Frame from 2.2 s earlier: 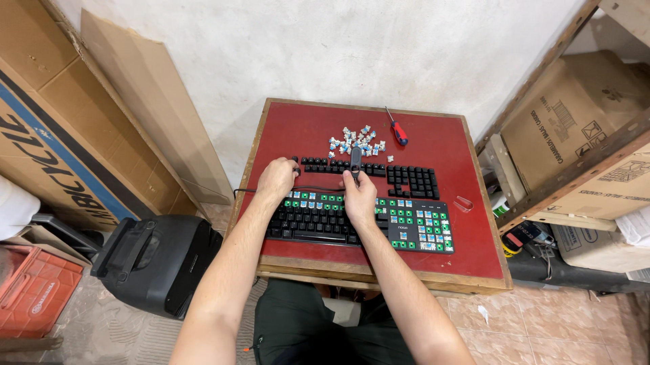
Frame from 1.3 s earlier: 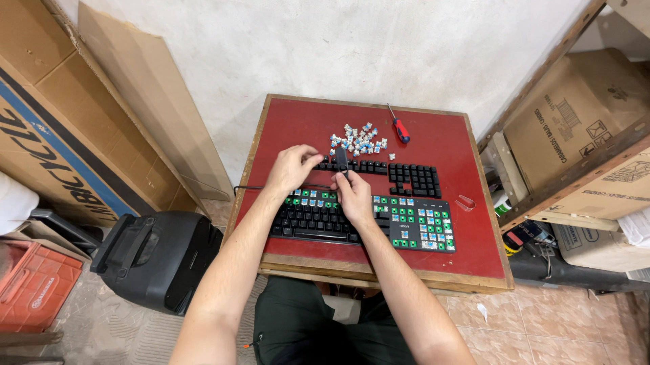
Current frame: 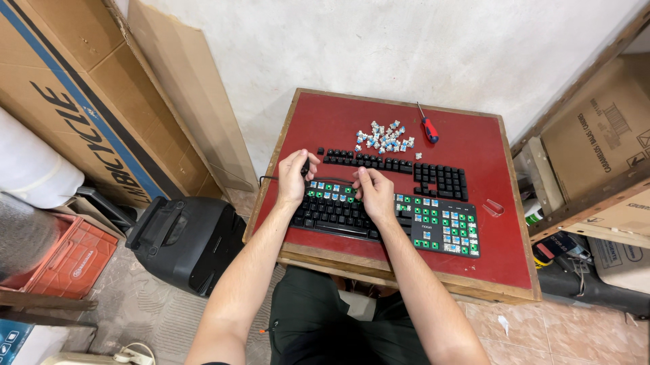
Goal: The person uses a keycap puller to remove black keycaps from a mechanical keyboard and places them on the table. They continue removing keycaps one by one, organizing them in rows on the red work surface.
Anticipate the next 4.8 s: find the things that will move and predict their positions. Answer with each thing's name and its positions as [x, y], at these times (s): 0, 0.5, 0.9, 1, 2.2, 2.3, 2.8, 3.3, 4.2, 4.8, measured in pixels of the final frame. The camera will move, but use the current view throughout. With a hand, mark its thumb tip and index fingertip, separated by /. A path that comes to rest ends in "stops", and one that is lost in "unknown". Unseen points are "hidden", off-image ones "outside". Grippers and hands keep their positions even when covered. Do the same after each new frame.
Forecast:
black-handled keycap puller: [305, 169] [305, 157] [300, 167] [301, 169] [297, 168] [297, 168] [298, 170] [304, 163] [369, 160] [383, 171]
black keycap: hidden hidden hidden hidden hidden hidden hidden [307, 178] [352, 188] [342, 183]
left hand: [305, 150]/[318, 161] [307, 133]/[321, 149] [301, 148]/[314, 163] [302, 149]/[315, 164] [292, 145]/[308, 146] [289, 147]/[305, 143] [294, 150]/[310, 155] [295, 139]/[316, 143] [357, 197]/[355, 178] [343, 189]/[344, 177]
right hand: [362, 167]/[353, 175] [361, 166]/[353, 175] [361, 167]/[353, 175] [361, 167]/[353, 174] [359, 167]/[351, 175] [359, 167]/[351, 175] [358, 168]/[351, 175] [357, 168]/[350, 175] [361, 170]/[363, 171] [367, 171]/[375, 171]

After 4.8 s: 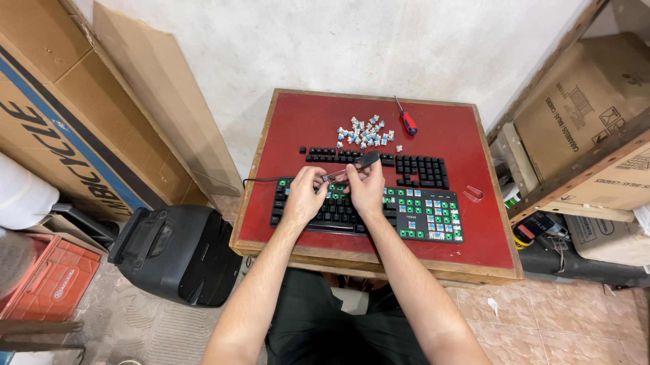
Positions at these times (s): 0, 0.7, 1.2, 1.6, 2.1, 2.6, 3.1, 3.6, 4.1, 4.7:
black-handled keycap puller: [363, 163] [363, 158] [362, 159] [362, 158] [359, 158] [298, 140] [266, 156] [270, 164] [269, 150] [346, 144]
black keycap: [324, 178] [295, 157] [302, 158] [303, 157] [303, 156] hidden hidden hidden hidden [299, 155]
black keycap: hidden hidden hidden hidden hidden hidden hidden hidden [280, 173] [334, 169]
left hand: [325, 184]/[325, 172] [299, 159]/[298, 152] [304, 165]/[303, 156] [306, 163]/[301, 156] [307, 160]/[301, 154] [303, 139]/[307, 131] [270, 147]/[283, 146] [274, 155]/[286, 153] [271, 140]/[285, 135] [341, 150]/[339, 136]
right hand: [347, 165]/[355, 164] [351, 165]/[355, 163] [351, 166]/[355, 164] [351, 167]/[355, 164] [349, 167]/[352, 164] [331, 171]/[330, 169] [332, 171]/[330, 175] [332, 172]/[330, 175] [332, 172]/[329, 174] [328, 171]/[331, 164]

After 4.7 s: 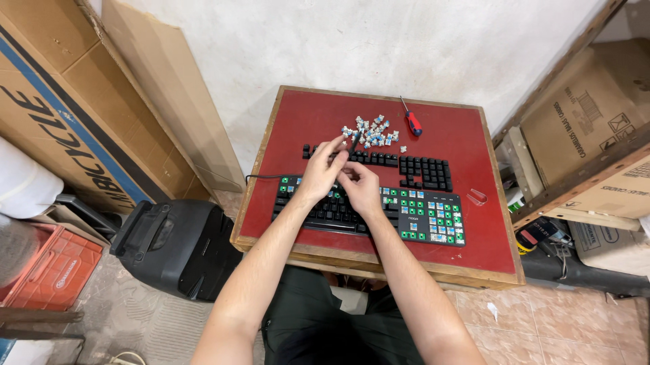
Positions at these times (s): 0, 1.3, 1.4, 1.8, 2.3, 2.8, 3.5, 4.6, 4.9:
black-handled keycap puller: [353, 145] [337, 156] [337, 156] [367, 147] [364, 150] [366, 151] [349, 159] [350, 160] [365, 153]
black keycap: [340, 170] [325, 173] [326, 172] [323, 173] hidden hidden [301, 162] stops
white and blue key switch: hidden [330, 171] [330, 171] [330, 168] [347, 135] hidden hidden hidden hidden
left hand: [348, 151]/[346, 136] [337, 174]/[338, 166] [336, 173]/[339, 166] [331, 169]/[332, 161] [347, 139]/[348, 132] [359, 168]/[359, 157] [307, 170]/[308, 160] [302, 162]/[301, 153] [350, 182]/[349, 179]
right hand: [334, 172]/[337, 165] [336, 166]/[337, 174] [336, 166]/[337, 173] [360, 160]/[353, 168] [357, 163]/[358, 161] [353, 168]/[360, 162] [349, 174]/[348, 165] [350, 174]/[349, 167] [370, 165]/[360, 163]

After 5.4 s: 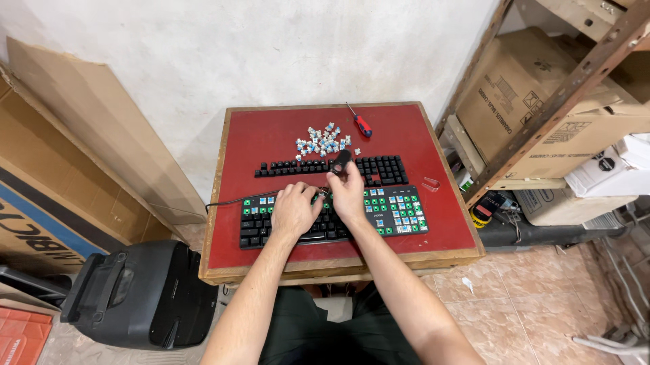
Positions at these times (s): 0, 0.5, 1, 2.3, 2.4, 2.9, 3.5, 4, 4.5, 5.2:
black-handled keycap puller: [339, 164] [390, 187] [364, 195] [393, 183] [400, 185] [403, 186] [404, 186] [404, 186] [400, 187] [371, 193]
black keycap: hidden hidden hidden [365, 185] [369, 182] [327, 186] [351, 172] stops
left hand: [321, 199]/[318, 193] [322, 198]/[319, 193] [321, 198]/[319, 194] [319, 205]/[316, 195] [317, 205]/[315, 194] [328, 192]/[327, 183] [352, 179]/[352, 174] [351, 177]/[352, 176] [345, 181]/[340, 181] [334, 191]/[331, 191]
right hand: [329, 173]/[334, 169] [381, 185]/[377, 189] [357, 196]/[361, 198] [375, 173]/[378, 179] [382, 175]/[390, 180] [387, 179]/[391, 179] [389, 180]/[392, 180] [389, 180]/[392, 180] [383, 180]/[387, 181] [355, 193]/[356, 194]

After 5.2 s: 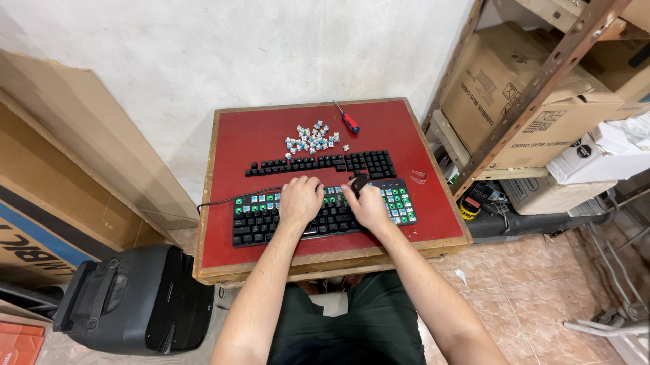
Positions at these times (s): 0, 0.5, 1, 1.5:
black-handled keycap puller: [357, 186] [348, 196] [364, 185] [372, 180]
left hand: [322, 185]/[319, 186] [320, 187]/[317, 187] [328, 202]/[329, 187] [327, 193]/[327, 185]
right hand: [342, 185]/[343, 187] [332, 196]/[338, 197] [345, 183]/[345, 187] [357, 177]/[350, 185]

